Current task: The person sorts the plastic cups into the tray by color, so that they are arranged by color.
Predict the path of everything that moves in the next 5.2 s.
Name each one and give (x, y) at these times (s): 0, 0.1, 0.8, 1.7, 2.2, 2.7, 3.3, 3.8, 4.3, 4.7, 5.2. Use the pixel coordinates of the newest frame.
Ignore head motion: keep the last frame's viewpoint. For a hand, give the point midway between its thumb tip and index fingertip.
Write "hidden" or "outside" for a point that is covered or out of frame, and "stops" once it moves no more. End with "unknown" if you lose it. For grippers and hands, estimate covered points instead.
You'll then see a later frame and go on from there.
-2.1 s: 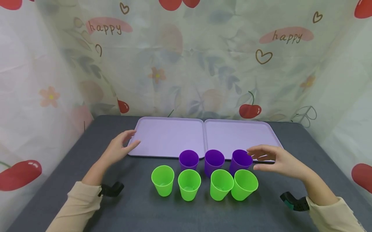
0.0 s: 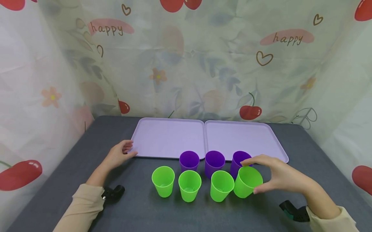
green plastic cup: (248, 182) (248, 180) (248, 162) (214, 134) (194, 129) (174, 129) (154, 135) (145, 137) (145, 140) stops
right hand: (245, 175) (246, 175) (248, 157) (213, 129) (192, 124) (171, 125) (151, 129) (142, 130) (141, 134) (142, 135) (151, 125)

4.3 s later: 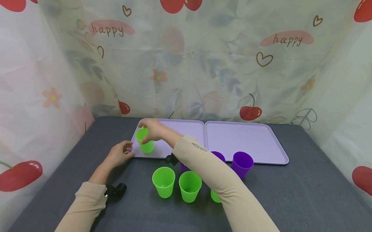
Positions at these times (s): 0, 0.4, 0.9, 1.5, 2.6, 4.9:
green plastic cup: (215, 197) (215, 197) (215, 197) (215, 197) (215, 197) (224, 183)
right hand: (142, 134) (143, 136) (151, 126) (187, 134) (224, 168) (225, 174)

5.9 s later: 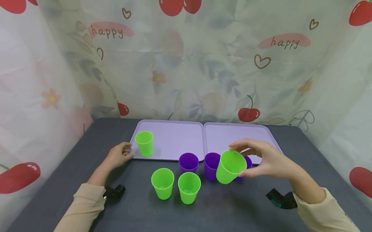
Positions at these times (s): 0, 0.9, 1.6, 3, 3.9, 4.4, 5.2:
green plastic cup: (230, 167) (223, 153) (210, 142) (177, 134) (166, 137) (164, 142) (163, 144)
right hand: (233, 159) (227, 147) (211, 137) (177, 127) (166, 130) (163, 134) (162, 137)

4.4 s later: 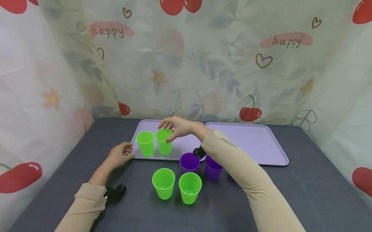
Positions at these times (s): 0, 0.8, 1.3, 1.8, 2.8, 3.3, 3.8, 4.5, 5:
right hand: (164, 134) (163, 137) (162, 135) (175, 128) (201, 157) (199, 171) (196, 178) (192, 181) (191, 181)

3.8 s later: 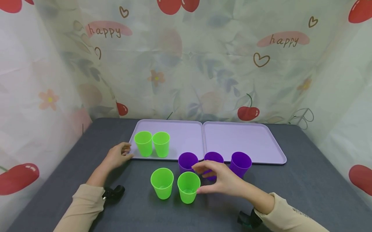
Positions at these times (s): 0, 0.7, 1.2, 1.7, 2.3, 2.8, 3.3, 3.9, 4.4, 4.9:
green plastic cup: (188, 188) (188, 187) (189, 188) (190, 185) (192, 179) (197, 171) (203, 156) (204, 143) (204, 136) (199, 131)
right hand: (194, 177) (190, 180) (190, 180) (191, 178) (194, 173) (199, 164) (206, 151) (207, 138) (206, 130) (201, 126)

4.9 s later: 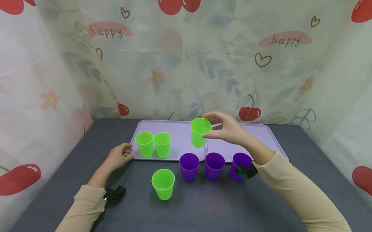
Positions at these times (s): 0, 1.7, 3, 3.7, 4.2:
green plastic cup: (200, 132) (184, 137) (180, 144) stops
right hand: (202, 126) (185, 128) (181, 137) (180, 136) (183, 128)

